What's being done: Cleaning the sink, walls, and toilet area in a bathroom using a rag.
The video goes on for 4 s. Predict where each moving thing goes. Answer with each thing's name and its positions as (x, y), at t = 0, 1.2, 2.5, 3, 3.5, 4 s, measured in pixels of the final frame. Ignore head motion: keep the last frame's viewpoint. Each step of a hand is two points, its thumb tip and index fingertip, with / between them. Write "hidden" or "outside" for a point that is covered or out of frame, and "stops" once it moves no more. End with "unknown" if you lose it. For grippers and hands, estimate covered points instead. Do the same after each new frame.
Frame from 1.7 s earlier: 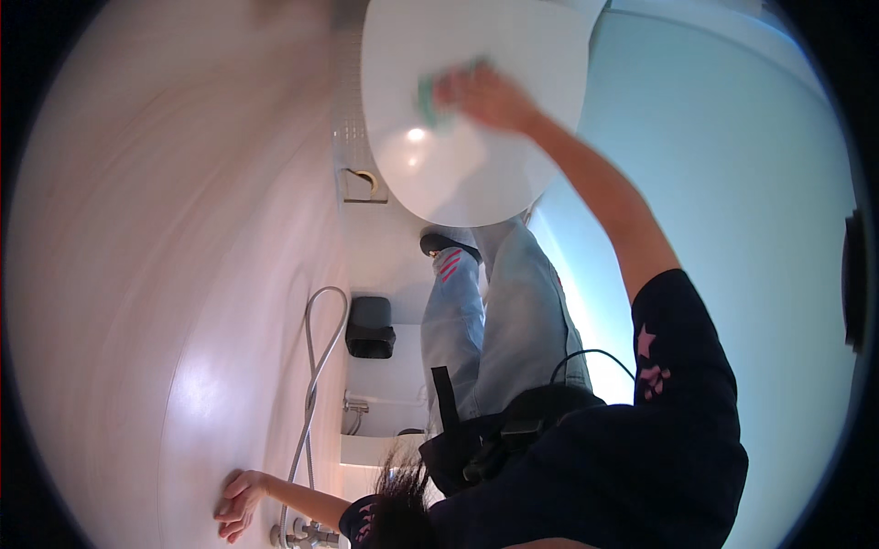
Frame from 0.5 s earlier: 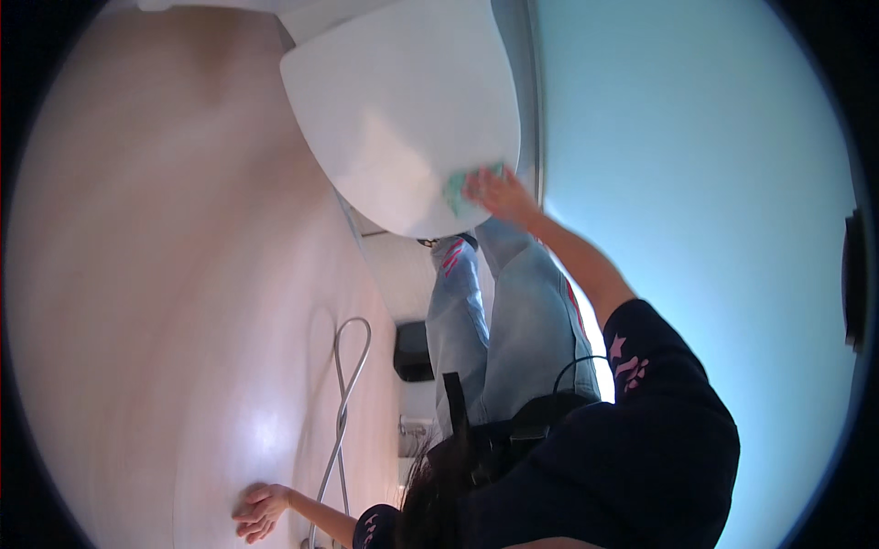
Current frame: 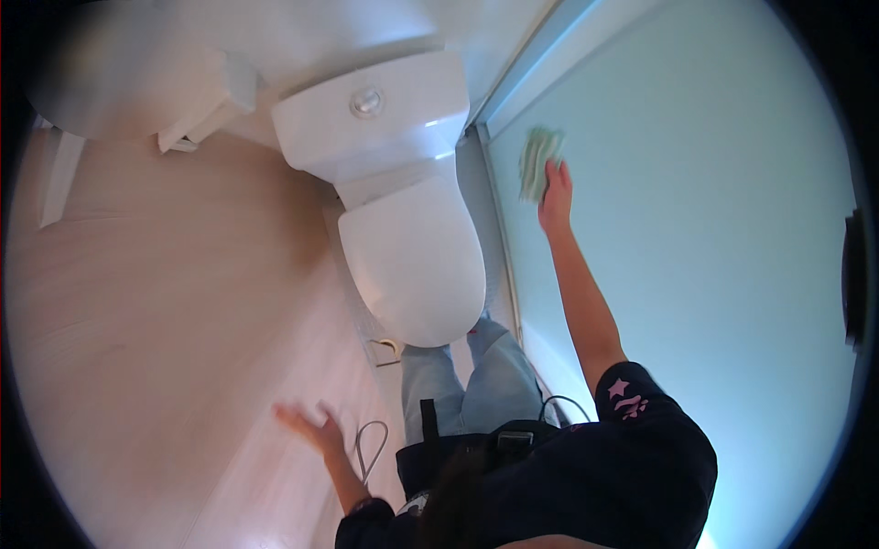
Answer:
green and white rag: (538, 162) (441, 81) outside hidden hidden outside
left hand: (314, 405)/(288, 402) (343, 174)/(320, 142) (368, 166)/(341, 140) (372, 173)/(342, 147) (372, 166)/(342, 141) (373, 161)/(347, 134)
right hand: (552, 162)/(547, 154) (449, 111)/(435, 90) outside unknown

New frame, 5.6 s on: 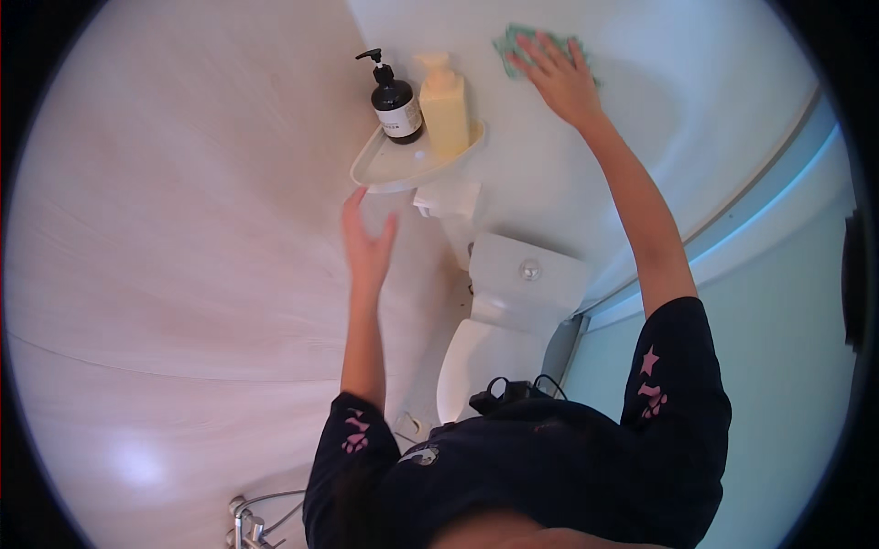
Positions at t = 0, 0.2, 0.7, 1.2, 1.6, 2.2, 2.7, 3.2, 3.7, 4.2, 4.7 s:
green and white rag: (536, 52) (621, 100) (656, 135) (380, 411) (436, 367) (407, 461) (468, 394) (412, 464) (461, 408) (429, 455) (442, 362)
yellow pump bottle: (445, 113) (449, 104) (436, 100) (309, 363) (346, 436) (349, 435) (385, 433) (357, 421) (391, 429) (351, 425) (407, 434)
left hand: (391, 215)/(366, 191) (471, 136)/(416, 108) (436, 118)/(376, 98) (284, 406)/(299, 318) (301, 472)/(293, 401) (334, 462)/(341, 405) (355, 478)/(325, 408) (369, 466)/(348, 398) (380, 472)/(319, 398) (357, 469)/(351, 392) (442, 451)/(366, 420)
right hand: (542, 58)/(524, 32) (618, 120)/(603, 100) (666, 138)/(664, 119) (420, 423)/(382, 423) (445, 421)/(406, 388) (429, 475)/(394, 448) (454, 421)/(418, 391) (438, 469)/(394, 446) (453, 422)/(423, 371) (441, 445)/(400, 418) (439, 355)/(401, 315)

